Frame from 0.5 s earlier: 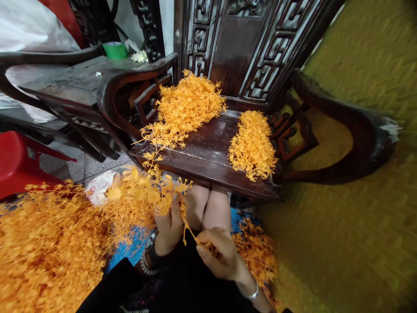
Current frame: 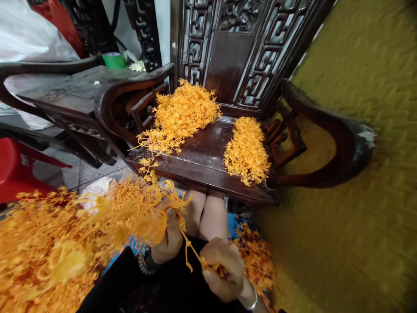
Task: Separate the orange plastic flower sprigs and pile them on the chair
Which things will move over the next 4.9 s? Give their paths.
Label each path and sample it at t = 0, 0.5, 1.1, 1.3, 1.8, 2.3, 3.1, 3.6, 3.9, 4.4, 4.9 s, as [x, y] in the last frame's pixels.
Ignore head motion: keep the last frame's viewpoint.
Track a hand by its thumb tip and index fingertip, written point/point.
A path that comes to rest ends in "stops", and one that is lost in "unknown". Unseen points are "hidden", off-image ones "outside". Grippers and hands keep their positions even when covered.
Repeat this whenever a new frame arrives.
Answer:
orange plastic flower sprig: [134, 216] [88, 159] [201, 181] [211, 191] [140, 164] [194, 192] [200, 212] [185, 196] [186, 197] [191, 223] [182, 204]
small bunch of orange florets: [216, 270] hidden hidden hidden [217, 216] [258, 153] hidden hidden hidden hidden hidden

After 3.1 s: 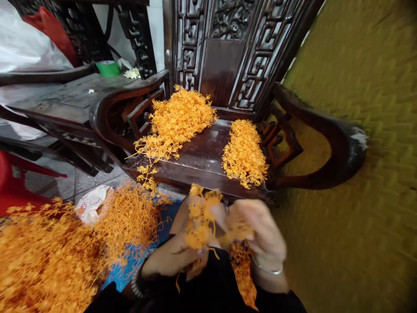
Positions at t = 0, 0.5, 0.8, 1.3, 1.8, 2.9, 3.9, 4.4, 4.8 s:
orange plastic flower sprig: [201, 222] [185, 205] [186, 206] [192, 234] [182, 213] [201, 221] [214, 267] [219, 256] [190, 236]
left hand: [204, 239]/[193, 266] [189, 220]/[187, 251] [188, 216]/[188, 247] [199, 243]/[190, 265] [186, 224]/[181, 251] [202, 229]/[197, 257] [205, 271]/[190, 297] [210, 264]/[194, 289] [190, 244]/[179, 272]
right hand: [246, 202]/[252, 223] [247, 157]/[247, 158] [234, 157]/[235, 158] [231, 212]/[235, 238] [258, 157]/[255, 167] [210, 184]/[216, 200] [332, 209]/[288, 248] [324, 198]/[292, 237] unknown

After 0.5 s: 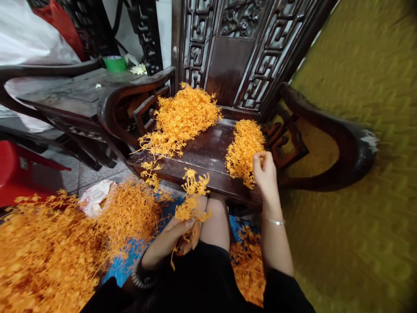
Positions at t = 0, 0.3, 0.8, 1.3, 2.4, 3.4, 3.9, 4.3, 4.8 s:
orange plastic flower sprig: [190, 202] [190, 203] [196, 230] [186, 209] [205, 218] [219, 262] [225, 252] [194, 232] [195, 214]
left hand: [194, 216]/[191, 247] [193, 212]/[191, 243] [203, 238]/[193, 260] [189, 221]/[184, 247] [206, 226]/[200, 253] [210, 266]/[193, 290] [215, 259]/[197, 284] [194, 240]/[182, 267] [184, 204]/[213, 224]
right hand: [251, 157]/[252, 158] [239, 157]/[239, 157] [237, 209]/[240, 235] [264, 157]/[260, 167] [215, 181]/[220, 198] [344, 208]/[295, 246] [334, 198]/[299, 236] unknown

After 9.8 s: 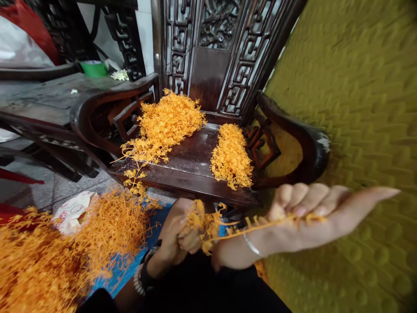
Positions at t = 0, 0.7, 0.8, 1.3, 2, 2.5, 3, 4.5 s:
orange plastic flower sprig: [210, 226] [152, 225] [148, 217] [181, 224] [187, 200] [209, 221] [199, 214] hidden
small bunch of orange florets: [303, 219] [301, 173] [288, 163] [255, 151] hidden hidden hidden hidden
left hand: [188, 214]/[180, 236] [140, 207]/[136, 229] [141, 207]/[136, 230] [160, 202]/[153, 223] [185, 204]/[183, 224] [202, 226]/[193, 248] [191, 214]/[183, 236] [174, 180]/[192, 173]
right hand: [354, 179]/[302, 213] [349, 137]/[310, 168] [320, 136]/[293, 163] [257, 142]/[255, 148] [189, 195]/[191, 203] [212, 187]/[215, 213] [213, 173]/[214, 200] [180, 215]/[169, 216]

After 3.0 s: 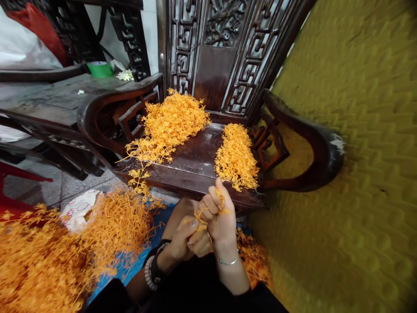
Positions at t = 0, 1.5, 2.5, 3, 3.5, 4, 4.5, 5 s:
orange plastic flower sprig: hidden [184, 219] [213, 217] [186, 231] [190, 225] [200, 240] [203, 239] [201, 215]
left hand: [196, 219]/[187, 240] [179, 184]/[196, 176] [204, 242]/[209, 231] [186, 223]/[186, 217] [167, 220]/[170, 213] [190, 230]/[195, 223] [195, 227]/[190, 229] [187, 215]/[188, 224]
right hand: [218, 176]/[218, 204] [184, 218]/[172, 219] [236, 202]/[213, 226] [185, 235]/[181, 224] [206, 226]/[198, 216] [206, 225]/[195, 217] [207, 220]/[204, 209] [200, 229]/[198, 218]

